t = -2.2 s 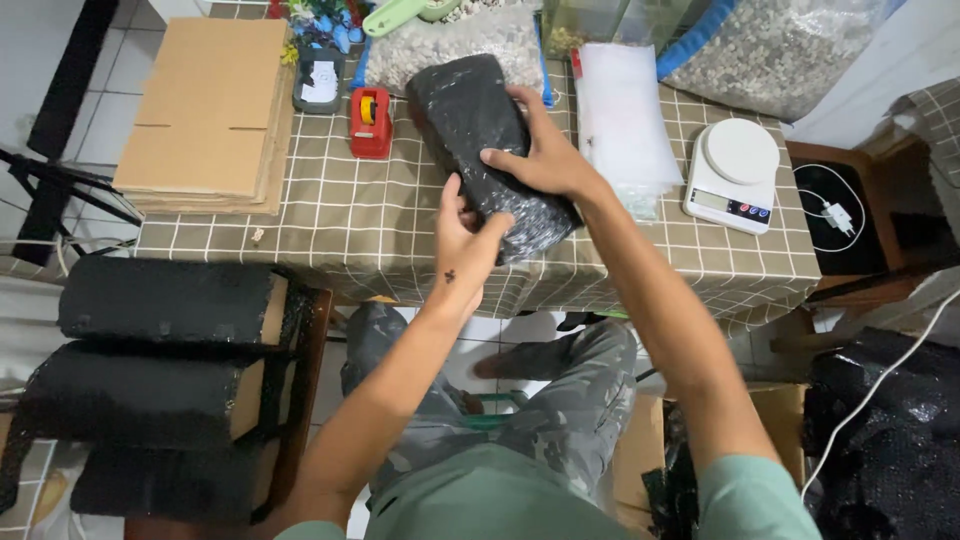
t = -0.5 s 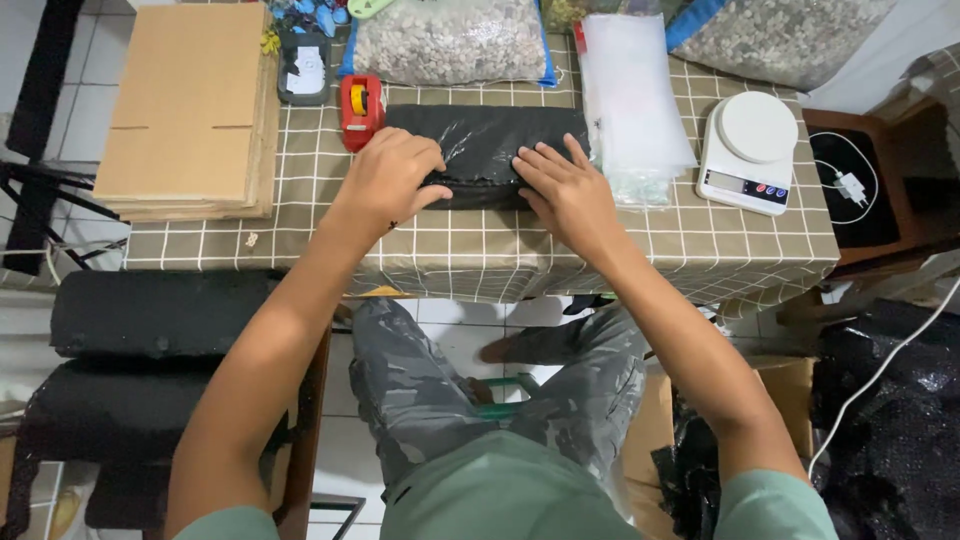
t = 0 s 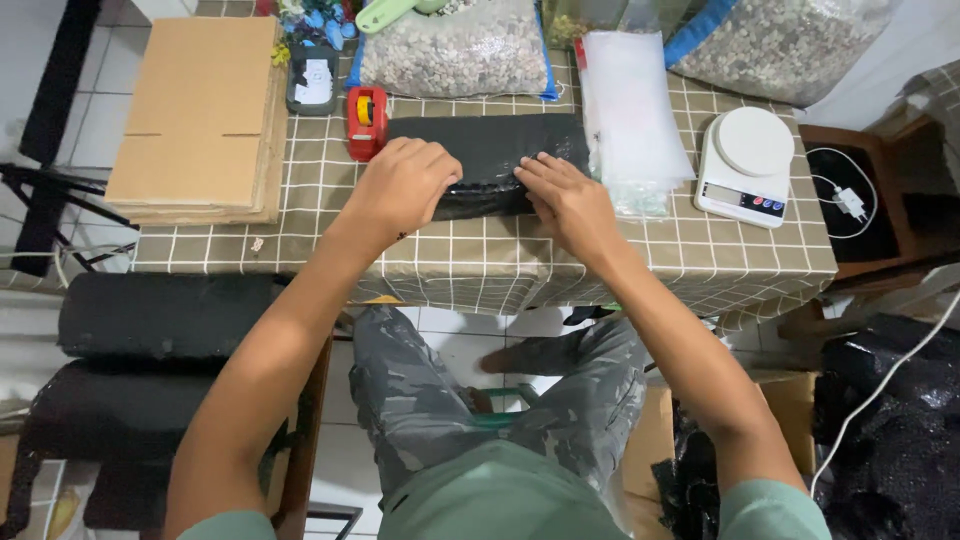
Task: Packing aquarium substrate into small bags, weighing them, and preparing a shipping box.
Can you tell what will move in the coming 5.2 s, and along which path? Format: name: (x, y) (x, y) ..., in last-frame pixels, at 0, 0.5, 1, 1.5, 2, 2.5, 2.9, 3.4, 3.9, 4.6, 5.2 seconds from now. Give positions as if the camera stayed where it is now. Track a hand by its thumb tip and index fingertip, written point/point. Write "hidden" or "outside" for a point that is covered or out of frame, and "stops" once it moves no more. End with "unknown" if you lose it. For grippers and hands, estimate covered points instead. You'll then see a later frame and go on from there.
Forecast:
left hand: (455, 180)/(450, 175) (454, 201)/(454, 184) (476, 195)/(501, 167) (463, 195)/(479, 183) (346, 142)/(342, 124) (364, 119)/(365, 132) (362, 126)/(360, 129) (368, 143)/(370, 143) (368, 155)/(373, 161) (363, 160)/(369, 161) (489, 200)/(494, 194)
right hand: (528, 193)/(515, 175) (532, 195)/(511, 179) (518, 191)/(514, 173) (493, 200)/(486, 141) (498, 199)/(486, 150) (501, 198)/(492, 153) (502, 197)/(491, 150) (502, 198)/(491, 153) (501, 199)/(490, 155) (498, 202)/(498, 179) (508, 199)/(510, 193)

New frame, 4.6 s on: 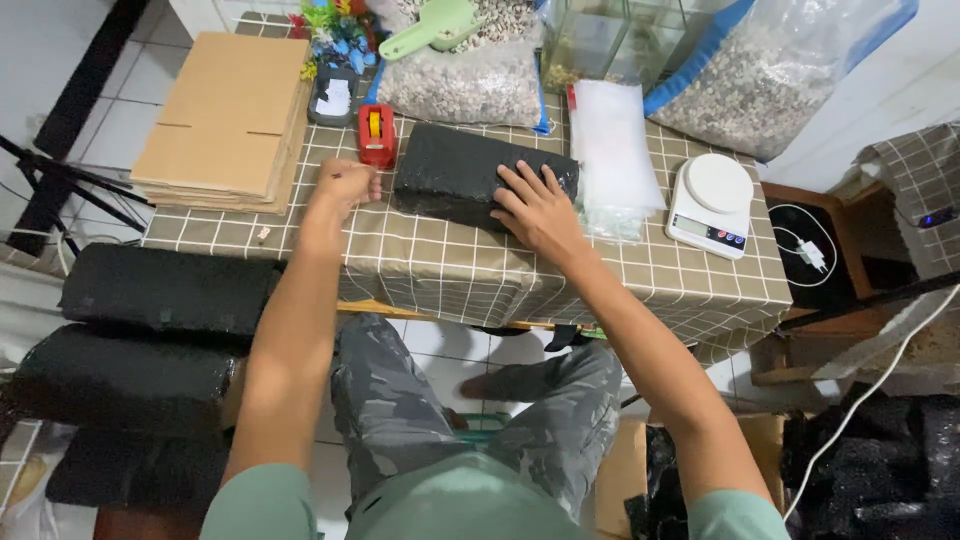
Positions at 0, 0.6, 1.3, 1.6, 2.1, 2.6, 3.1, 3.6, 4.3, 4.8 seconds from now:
black plastic-wrapped box: (486, 179) (491, 177) (491, 175) (492, 174) (493, 174) (492, 174) (494, 174) (476, 181) (88, 430) (107, 506)
left hand: (374, 172)/(378, 174) (486, 208)/(491, 203) (487, 210)/(482, 184) (490, 206)/(485, 182) (488, 211)/(480, 173) (485, 214)/(471, 172) (453, 247)/(435, 196) (438, 289)/(420, 234) (214, 430)/(129, 465) (53, 537)/outside
right hand: (493, 214)/(495, 193) (503, 209)/(505, 204) (503, 207)/(506, 203) (504, 206)/(506, 203) (503, 207)/(505, 202) (506, 208)/(500, 202) (493, 206)/(501, 198) (473, 222)/(466, 118) (194, 463)/(61, 389) (283, 431)/(211, 352)

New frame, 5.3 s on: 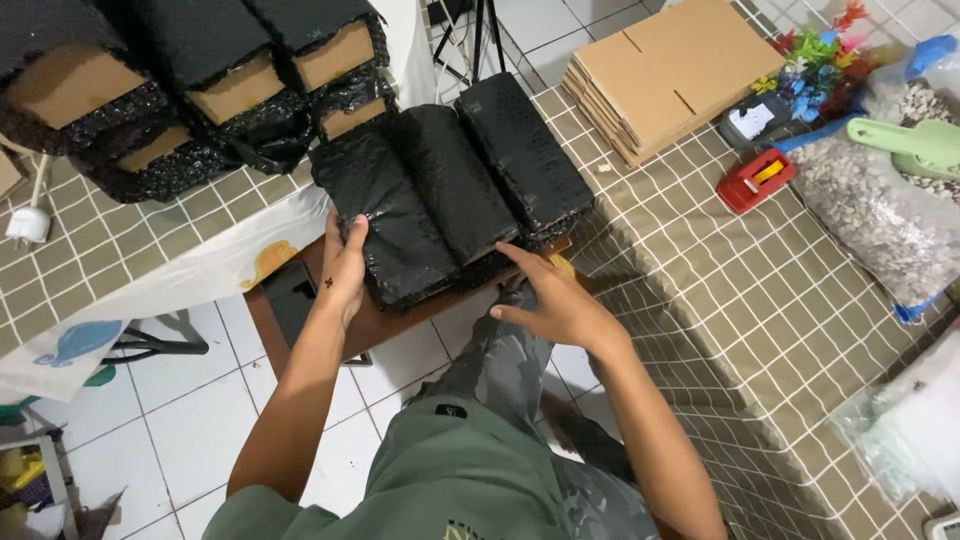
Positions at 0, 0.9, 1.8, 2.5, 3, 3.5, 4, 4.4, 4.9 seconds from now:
black plastic-wrapped box: (384, 219) (393, 208) hidden hidden hidden (479, 235) stops
small clear plastic bag: hidden hidden hidden (943, 380) (938, 383) outside (835, 363) (786, 353) (780, 368)
left hand: (369, 207)/(335, 202) (383, 211)/(341, 163) (844, 425)/(881, 419) (930, 372)/(913, 333) (909, 357)/(938, 313) (855, 330)/(881, 289) (894, 331)/(888, 327) (851, 330)/(853, 330) (849, 351)/(827, 357)
right hand: (499, 315)/(498, 244) (437, 314)/(416, 273) outside outside (924, 385)/(936, 391) outside (876, 430)/(905, 390) (889, 368)/(889, 365) (849, 388)/(840, 380)

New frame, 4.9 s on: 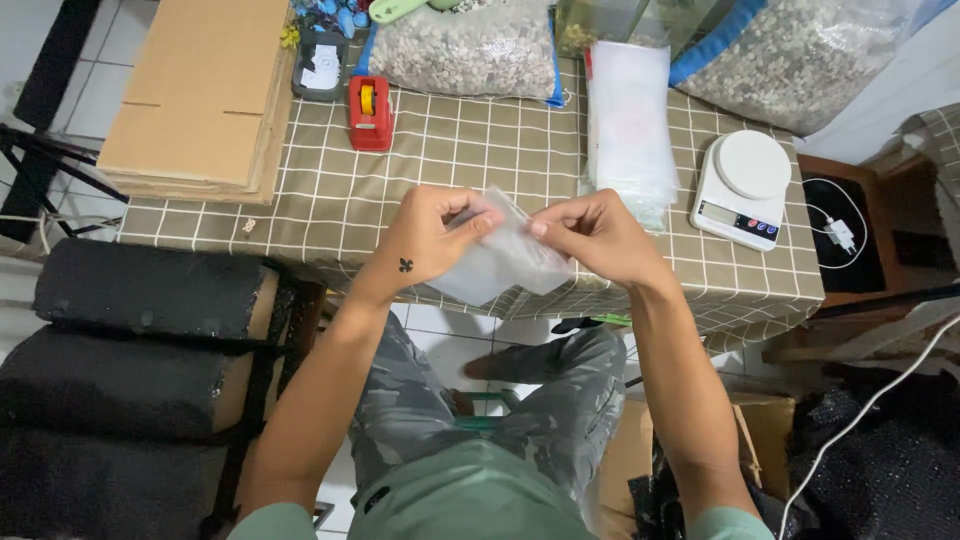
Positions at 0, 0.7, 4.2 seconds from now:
small clear plastic bag: (498, 252) (499, 270) (532, 170)
left hand: (498, 215)/(496, 230) (497, 226)/(496, 250) unknown
right hand: (533, 229)/(525, 229) (524, 250)/(517, 257) (501, 198)/(489, 174)

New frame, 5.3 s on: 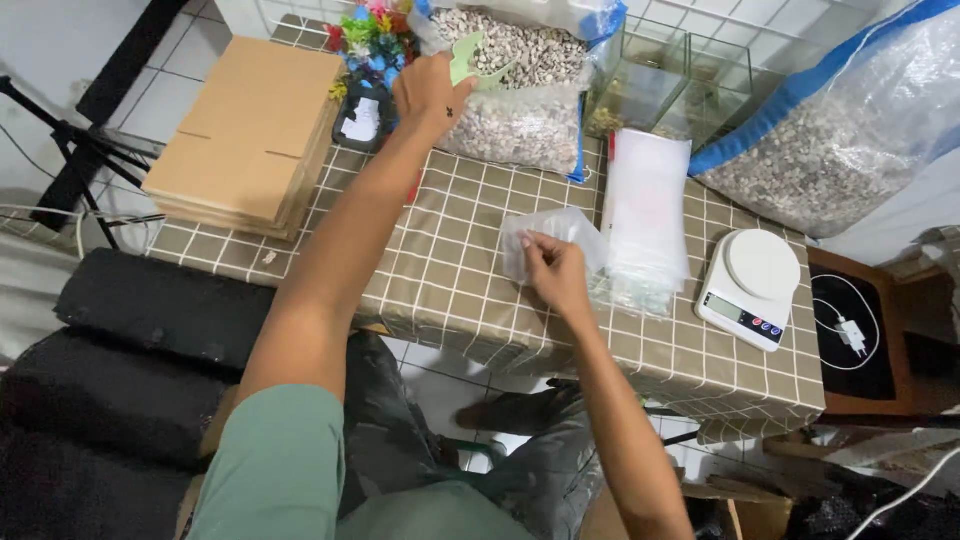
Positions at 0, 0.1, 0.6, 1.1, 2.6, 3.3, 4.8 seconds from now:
small clear plastic bag: (550, 243) (553, 238) (527, 208) (518, 208) (537, 243) (549, 224) (576, 238)
light green plastic scoop: (470, 60) (463, 64) (415, 91) (406, 214) (493, 22) (469, 44) hidden
left hand: (476, 79)/(450, 78) (469, 80)/(444, 64) (408, 109)/(401, 92) (400, 205)/(402, 180) (468, 22)/outside (450, 69)/(436, 42) unknown
right hand: (527, 241)/(518, 234) (548, 229)/(538, 219) (532, 200)/(525, 211) (520, 194)/(509, 187) (579, 205)/(574, 185) (609, 184)/(601, 164) (617, 198)/(600, 204)

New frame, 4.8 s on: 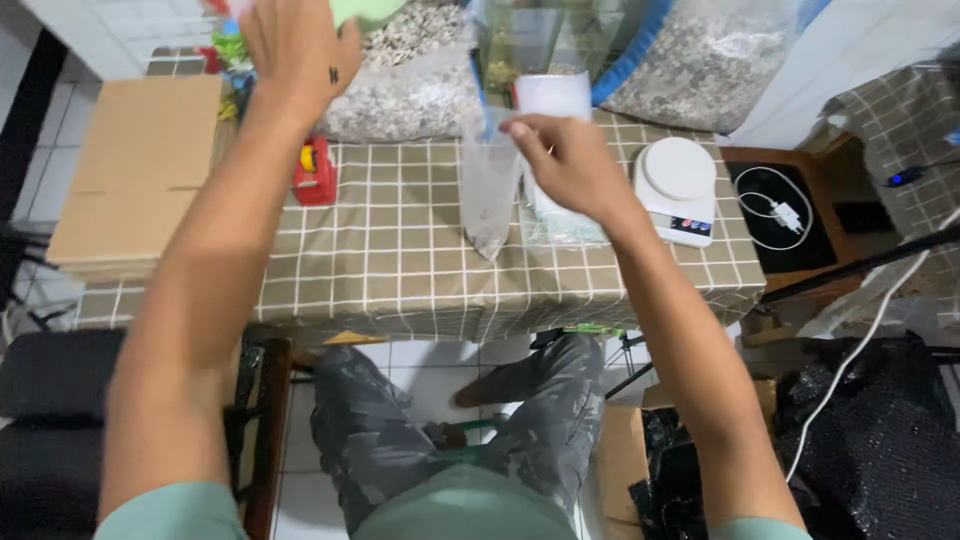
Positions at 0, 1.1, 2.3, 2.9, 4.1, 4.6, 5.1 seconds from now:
small clear plastic bag: (489, 183) (497, 185) (856, 157) (878, 180) hidden (716, 129) (720, 126)
light green plastic scoop: hidden (354, 60) (378, 50) stops
right hand: (513, 133)/(502, 145) (492, 174)/(486, 174) outside/(947, 113) outside unknown

